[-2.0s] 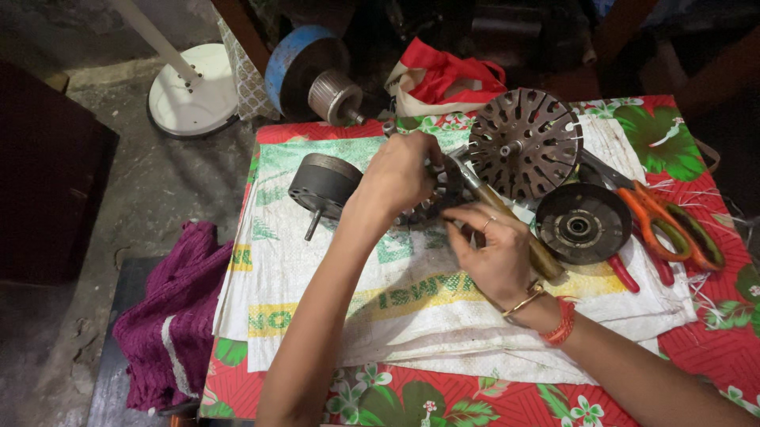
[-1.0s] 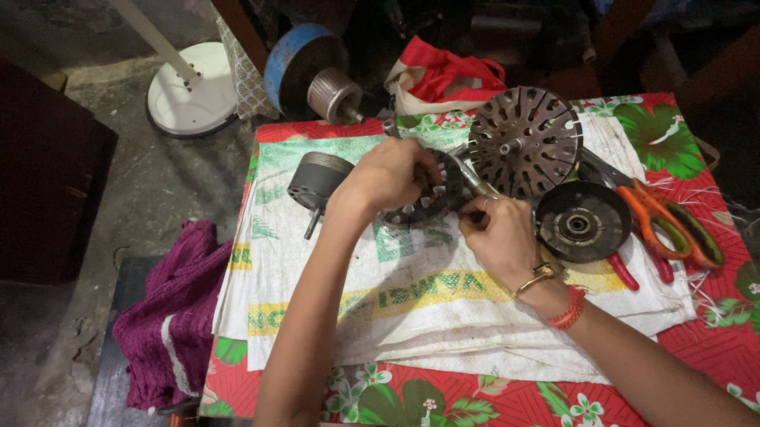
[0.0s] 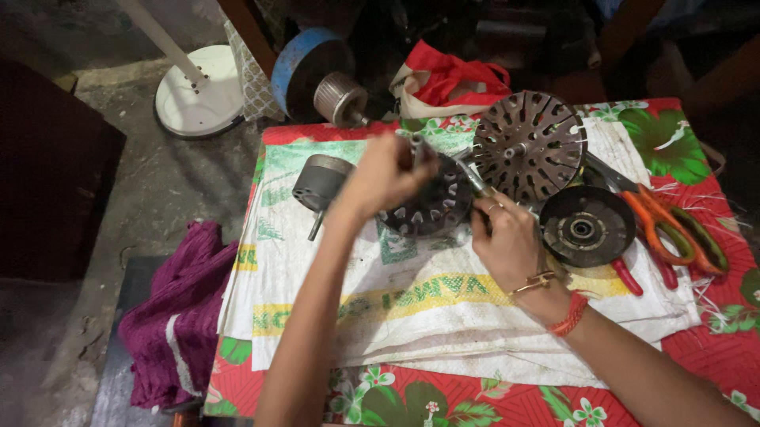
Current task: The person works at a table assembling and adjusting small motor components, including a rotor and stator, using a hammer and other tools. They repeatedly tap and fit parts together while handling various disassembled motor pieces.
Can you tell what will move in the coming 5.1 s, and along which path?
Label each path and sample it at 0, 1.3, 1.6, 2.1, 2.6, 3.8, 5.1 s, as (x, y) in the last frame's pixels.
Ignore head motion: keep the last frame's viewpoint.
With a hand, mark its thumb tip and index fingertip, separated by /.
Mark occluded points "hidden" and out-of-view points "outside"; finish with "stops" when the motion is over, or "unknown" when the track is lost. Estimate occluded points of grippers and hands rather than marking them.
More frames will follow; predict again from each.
left hand: (432, 170)/(428, 165) (414, 171)/(408, 160) (428, 188)/(413, 152) (439, 221)/(455, 192) (398, 183)/(413, 163) (430, 208)/(438, 195) (393, 180)/(399, 160)
right hand: (476, 213)/(475, 200) (478, 211)/(478, 203) (480, 211)/(480, 203) (478, 210)/(479, 201) (476, 210)/(478, 202) (459, 222)/(460, 207) (444, 250)/(443, 244)

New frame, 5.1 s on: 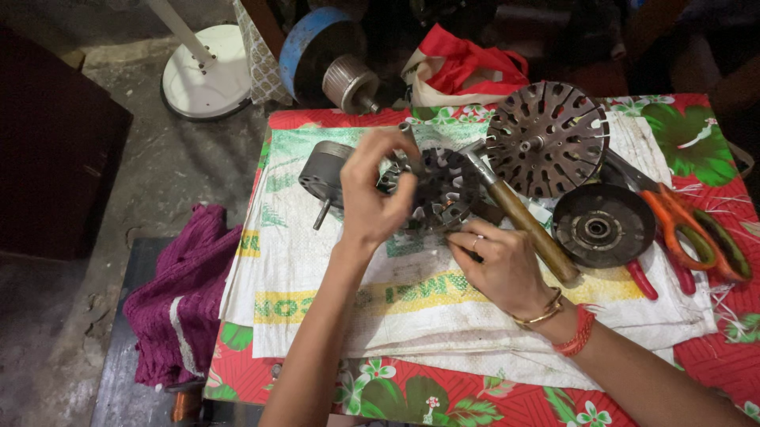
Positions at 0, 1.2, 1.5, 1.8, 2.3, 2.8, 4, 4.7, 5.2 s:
left hand: (403, 172)/(410, 150) (414, 151)/(409, 133) (418, 154)/(415, 137) (436, 199)/(431, 127) (469, 227)/(413, 122) (472, 216)/(414, 127) (442, 195)/(420, 129) (432, 187)/(422, 138) (434, 190)/(418, 132)
right hand: (453, 245)/(452, 239) (466, 235)/(465, 224) (471, 229)/(472, 223) (471, 229)/(475, 209) (480, 222)/(477, 205) (483, 227)/(494, 191) (488, 206)/(484, 192) (471, 236)/(467, 226) (468, 239)/(463, 229)

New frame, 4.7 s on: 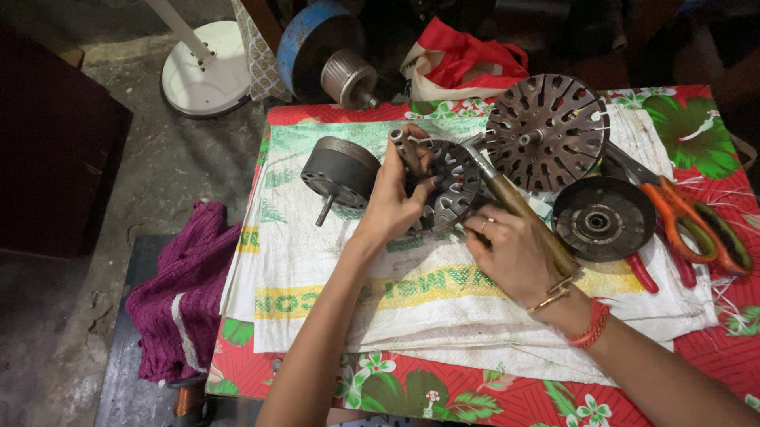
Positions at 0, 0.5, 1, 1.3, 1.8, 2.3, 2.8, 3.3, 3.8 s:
left hand: (431, 185)/(420, 136) (433, 189)/(416, 130) (430, 196)/(417, 134) (440, 205)/(415, 130) (453, 227)/(416, 136) (463, 220)/(430, 147) (451, 195)/(408, 133) (442, 188)/(411, 145) (441, 189)/(411, 144)
right hand: (470, 234)/(466, 224) (467, 238)/(462, 227) (467, 227)/(467, 219) (465, 228)/(467, 219) (470, 218)/(469, 208) (474, 211)/(471, 202) (477, 220)/(467, 209) (480, 211)/(473, 194) (488, 198)/(490, 188)

